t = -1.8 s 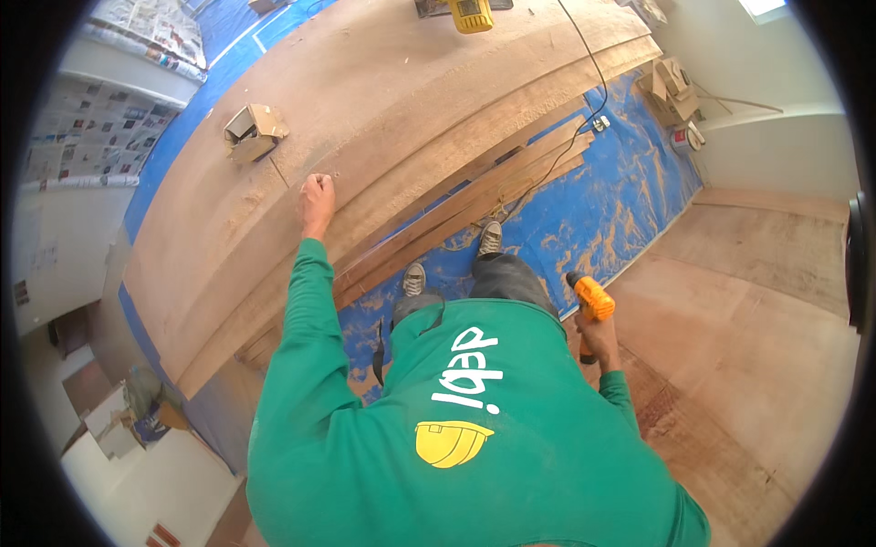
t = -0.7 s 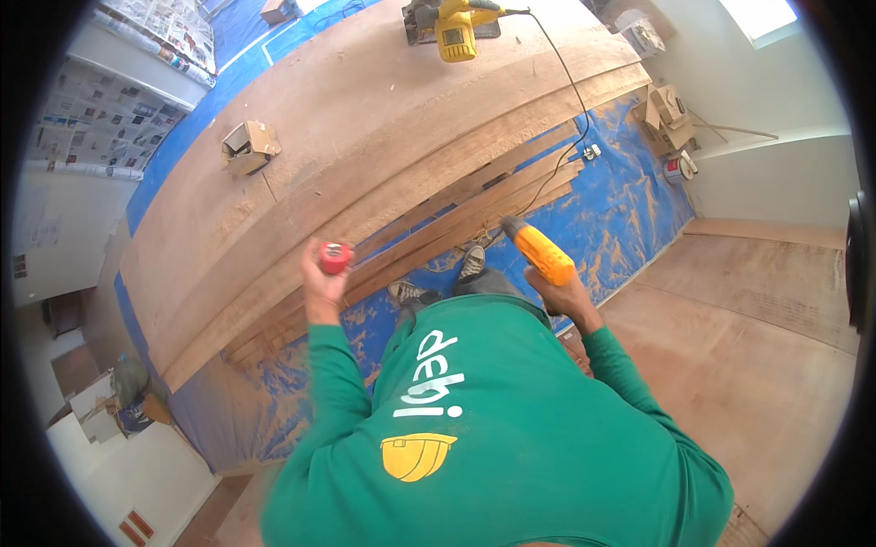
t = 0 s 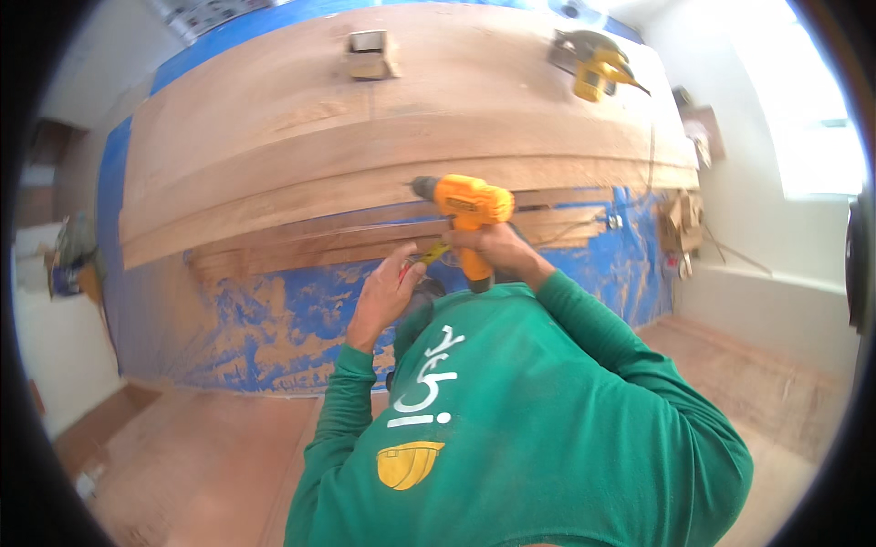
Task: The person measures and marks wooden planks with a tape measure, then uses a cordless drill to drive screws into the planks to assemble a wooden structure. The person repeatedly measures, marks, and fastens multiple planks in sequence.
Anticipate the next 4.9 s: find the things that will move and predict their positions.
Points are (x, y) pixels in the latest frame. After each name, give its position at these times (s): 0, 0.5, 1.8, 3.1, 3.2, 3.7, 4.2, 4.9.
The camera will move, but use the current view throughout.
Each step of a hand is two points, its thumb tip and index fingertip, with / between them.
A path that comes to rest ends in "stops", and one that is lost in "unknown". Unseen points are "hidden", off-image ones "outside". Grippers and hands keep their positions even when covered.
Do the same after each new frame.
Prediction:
orange cordless drill: (471, 204) (457, 167) (526, 126) (476, 84) (476, 84) (476, 84) (476, 84) hidden
red tape measure: (407, 271) (411, 275) (445, 262) (421, 261) (422, 260) (433, 264) (444, 256) (442, 256)
left hand: (426, 270)/(413, 251) (419, 267)/(418, 279) (443, 240)/(445, 251) (422, 238)/(426, 248) (422, 238)/(426, 248) (432, 238)/(434, 249) (441, 233)/(447, 243) (440, 234)/(446, 242)
right hand: (449, 242)/(447, 226) (451, 196)/(451, 187) (523, 142)/(520, 124) (528, 152)/(521, 163) (528, 153)/(522, 162) (516, 167)/(537, 146) (517, 163)/(504, 108) (516, 162)/(498, 109)

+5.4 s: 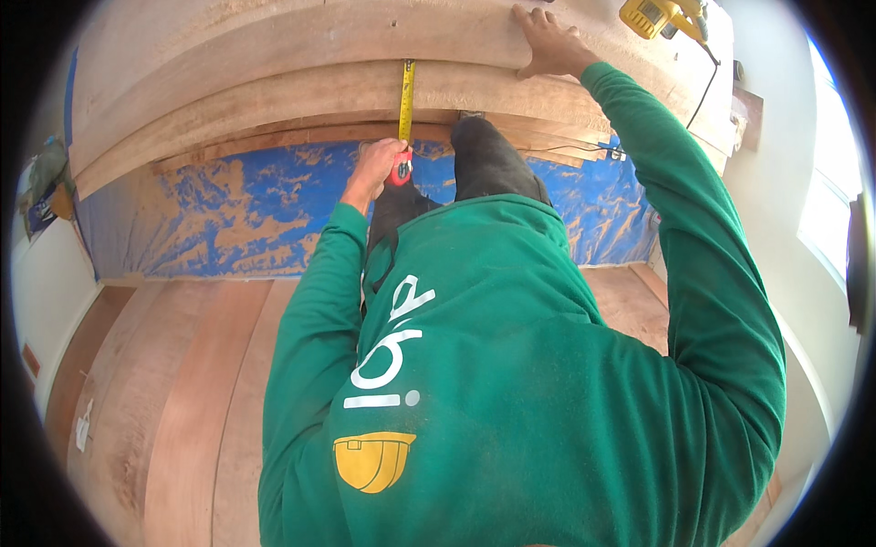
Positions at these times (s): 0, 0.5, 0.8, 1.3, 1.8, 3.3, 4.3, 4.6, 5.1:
red tape measure: (401, 168) (401, 168) (400, 169) (400, 166) (398, 164) (404, 156) (402, 155) (403, 155) (294, 20)
left hand: (402, 143)/(409, 150) (402, 141)/(408, 148) (402, 141)/(408, 149) (403, 140)/(409, 149) (401, 136)/(408, 147) (407, 123)/(413, 134) (406, 122)/(411, 135) (406, 125)/(412, 139) (277, 7)/(290, 13)

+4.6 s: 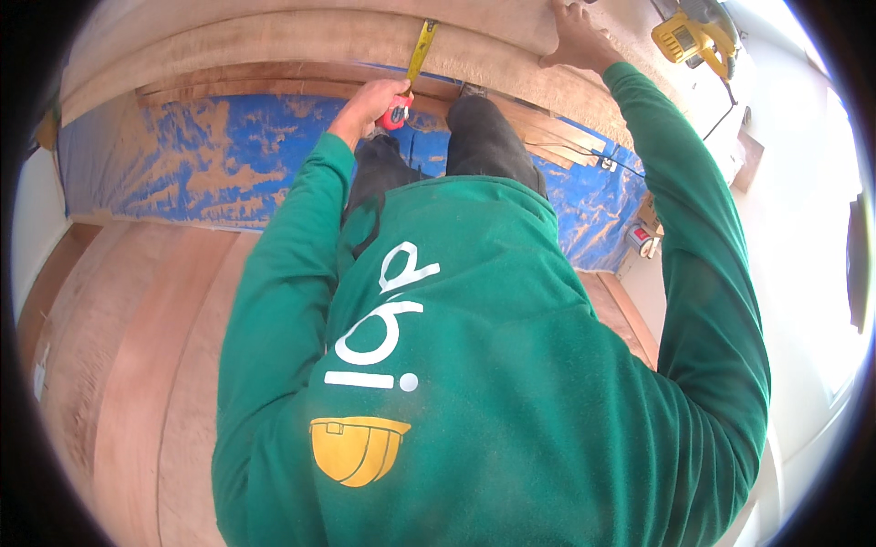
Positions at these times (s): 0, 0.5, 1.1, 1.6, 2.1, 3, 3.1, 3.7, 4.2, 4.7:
red tape measure: (396, 114) outside outside outside outside hidden hidden hidden hidden outside
left hand: (406, 84)/(409, 99) outside outside outside outside outside outside outside outside outside
right hand: (541, 63)/outside (541, 69)/outside outside outside outside outside outside outside outside outside

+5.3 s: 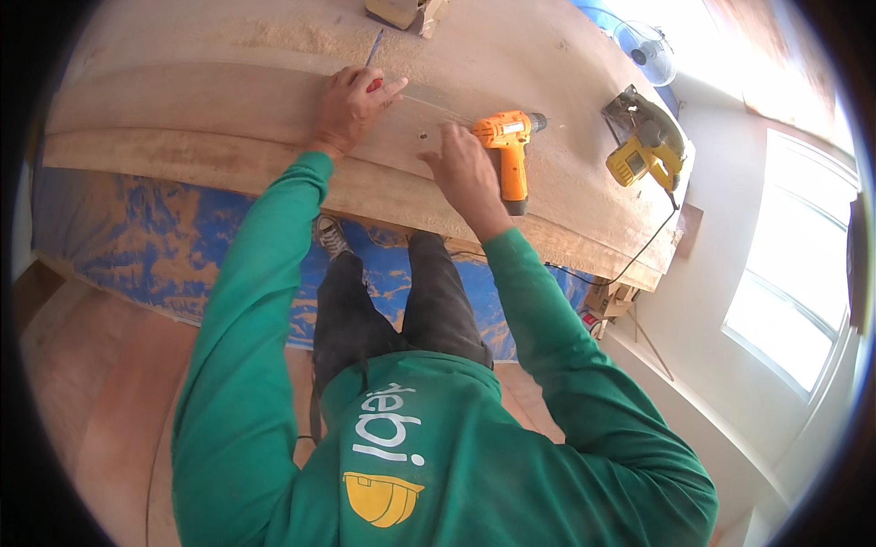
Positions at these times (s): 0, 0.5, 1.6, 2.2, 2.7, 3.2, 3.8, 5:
orange cordless drill: (508, 135) (508, 135) (508, 135) (508, 135) (508, 135) (500, 127) (507, 164) (484, 152)
small metal screw: (423, 135) (422, 137) (419, 151) hidden hidden hidden (420, 155) (419, 152)
left hand: (394, 98)/(406, 80) (388, 98)/(406, 86) (411, 155)/(411, 149) (396, 148)/(400, 139) (402, 152)/(404, 146) (407, 154)/(405, 152) stops
right hand: (435, 152)/(446, 135) (425, 140)/(428, 137) (421, 154)/(419, 150) (407, 150)/(409, 151) (434, 155)/(431, 141) (494, 143)/(527, 130) (494, 201)/(493, 175) (479, 186)/(474, 157)

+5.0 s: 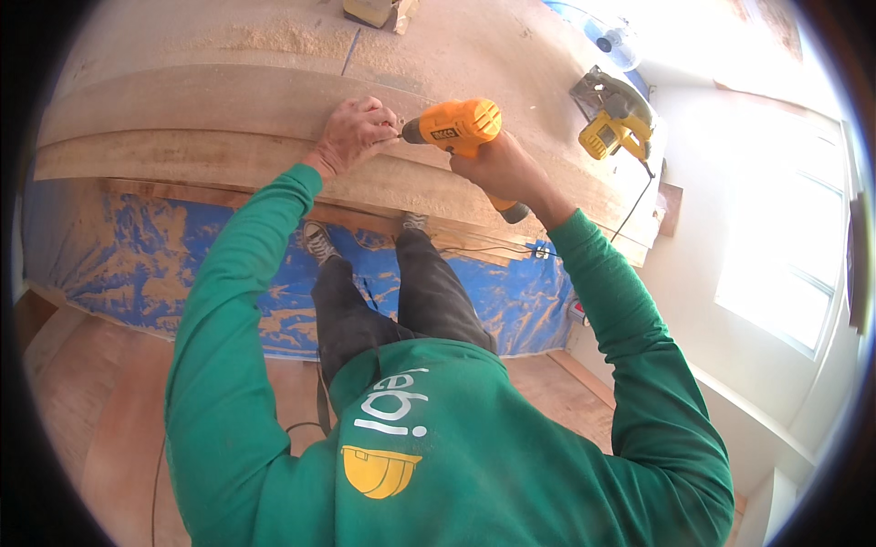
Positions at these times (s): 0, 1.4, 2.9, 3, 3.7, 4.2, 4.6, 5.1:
orange cordless drill: (460, 129) (460, 141) (495, 170) (495, 170) (498, 162) (475, 133) stops
left hand: (392, 143)/(390, 137) (392, 142)/(395, 138) (398, 112)/(395, 108) (393, 115)/(390, 111) (399, 141)/(396, 137) stops
right hand: (458, 159)/(451, 134) (457, 166)/(453, 144) (475, 191)/(471, 179) (475, 192)/(470, 180) (481, 189)/(477, 180) (461, 164)/(458, 151) (462, 167)/(462, 154) (465, 161)/(458, 143)

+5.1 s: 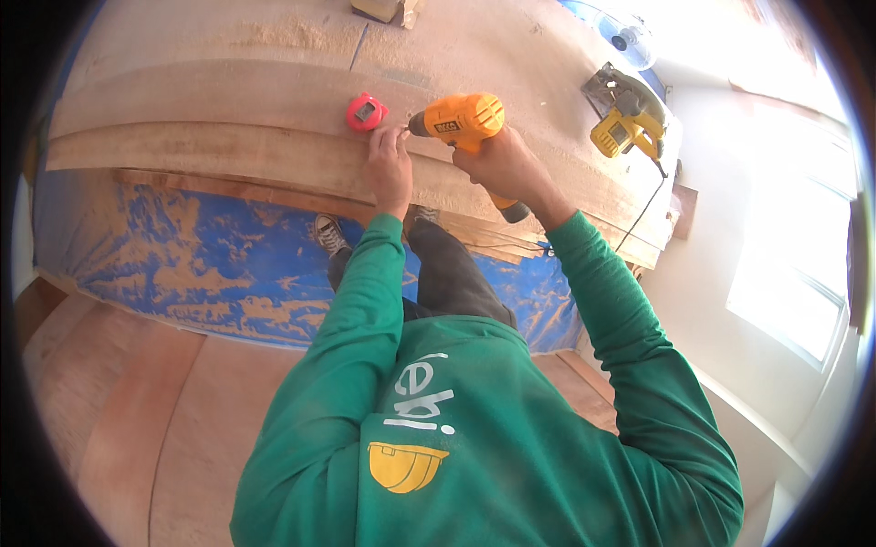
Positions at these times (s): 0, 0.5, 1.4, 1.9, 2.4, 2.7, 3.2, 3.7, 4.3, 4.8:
orange cordless drill: (464, 122) (453, 118) (464, 132) (487, 164) stops
red tape measure: (364, 112) (364, 112) (364, 112) (369, 115) (368, 190) (349, 226) (318, 300) (332, 298) (350, 288) (351, 285)
left hand: (400, 135)/(402, 126) (402, 134)/(404, 127) (400, 141)/(402, 128) (364, 142)/(374, 94) (356, 164)/(372, 174) (360, 214)/(354, 205) (316, 277)/(316, 294) (330, 266)/(334, 283) (347, 260)/(353, 276) (351, 258)/(356, 277)
right hand: (461, 153)/(456, 135) (454, 149)/(449, 133) (462, 161)/(463, 148) (507, 175)/(504, 148) (427, 185)/(430, 144) (359, 206)/(357, 203) (435, 143)/(437, 78) (437, 156)/(434, 90) (436, 152)/(437, 93) (440, 143)/(442, 95)

